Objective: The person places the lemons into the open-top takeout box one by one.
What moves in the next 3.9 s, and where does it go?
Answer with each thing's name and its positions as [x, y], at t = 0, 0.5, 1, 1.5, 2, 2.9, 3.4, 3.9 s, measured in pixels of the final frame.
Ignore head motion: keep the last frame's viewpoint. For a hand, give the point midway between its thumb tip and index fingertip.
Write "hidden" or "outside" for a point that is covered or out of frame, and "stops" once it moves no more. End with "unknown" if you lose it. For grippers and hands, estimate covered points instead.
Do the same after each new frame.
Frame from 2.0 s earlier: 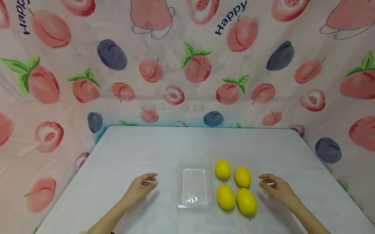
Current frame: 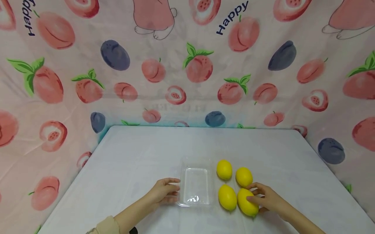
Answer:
yellow lemon: [248, 202] [248, 202] [249, 196] [244, 185] [232, 176] [208, 164] [199, 168] [195, 169]
right hand: [247, 192] [247, 192] [248, 186] [242, 176] [231, 167] [206, 158] [199, 162] [194, 163]

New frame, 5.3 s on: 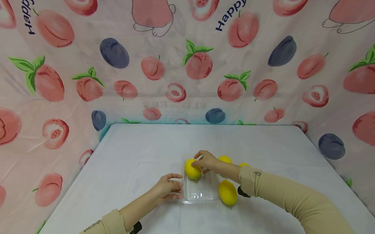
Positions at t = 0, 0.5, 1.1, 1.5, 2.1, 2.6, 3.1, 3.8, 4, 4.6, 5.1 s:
right hand: [194, 162] [197, 162] [201, 164] [204, 163] [214, 164] [224, 167] [226, 173] [226, 180] stops

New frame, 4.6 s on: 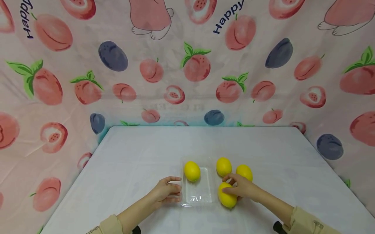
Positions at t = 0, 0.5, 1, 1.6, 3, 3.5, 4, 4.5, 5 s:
yellow lemon: [227, 195] [229, 192] [229, 187] [227, 181] [207, 176] [198, 181] [195, 186] [193, 191] [193, 191]
right hand: [223, 186] [225, 184] [225, 178] [224, 172] [205, 167] [196, 172] [191, 178] [190, 185] [190, 185]

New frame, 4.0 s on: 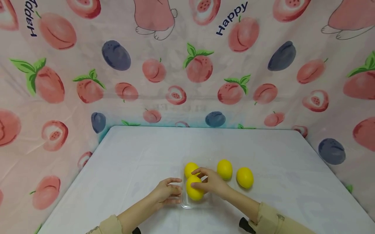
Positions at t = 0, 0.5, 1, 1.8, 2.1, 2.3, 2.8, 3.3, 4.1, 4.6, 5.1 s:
right hand: [192, 179] [190, 186] [191, 186] [195, 185] [195, 184] [196, 184] [202, 181] [211, 179] [237, 176] [249, 171] [252, 169]

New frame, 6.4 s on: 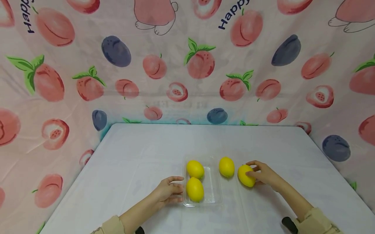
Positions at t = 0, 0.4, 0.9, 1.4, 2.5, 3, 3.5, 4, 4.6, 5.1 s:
yellow lemon: [247, 175] [247, 176] [247, 175] [243, 174] [228, 169] [221, 167] [214, 165] [211, 165] [210, 166] [209, 169]
right hand: [247, 169] [247, 169] [247, 168] [243, 167] [228, 163] [221, 161] [215, 158] [211, 160] [207, 162] [204, 166]

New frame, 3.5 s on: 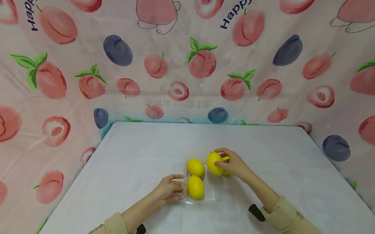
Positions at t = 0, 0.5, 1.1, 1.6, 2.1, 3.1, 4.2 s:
right hand: [215, 157] [212, 159] [208, 161] [205, 165] [204, 165] [211, 160] [226, 155]

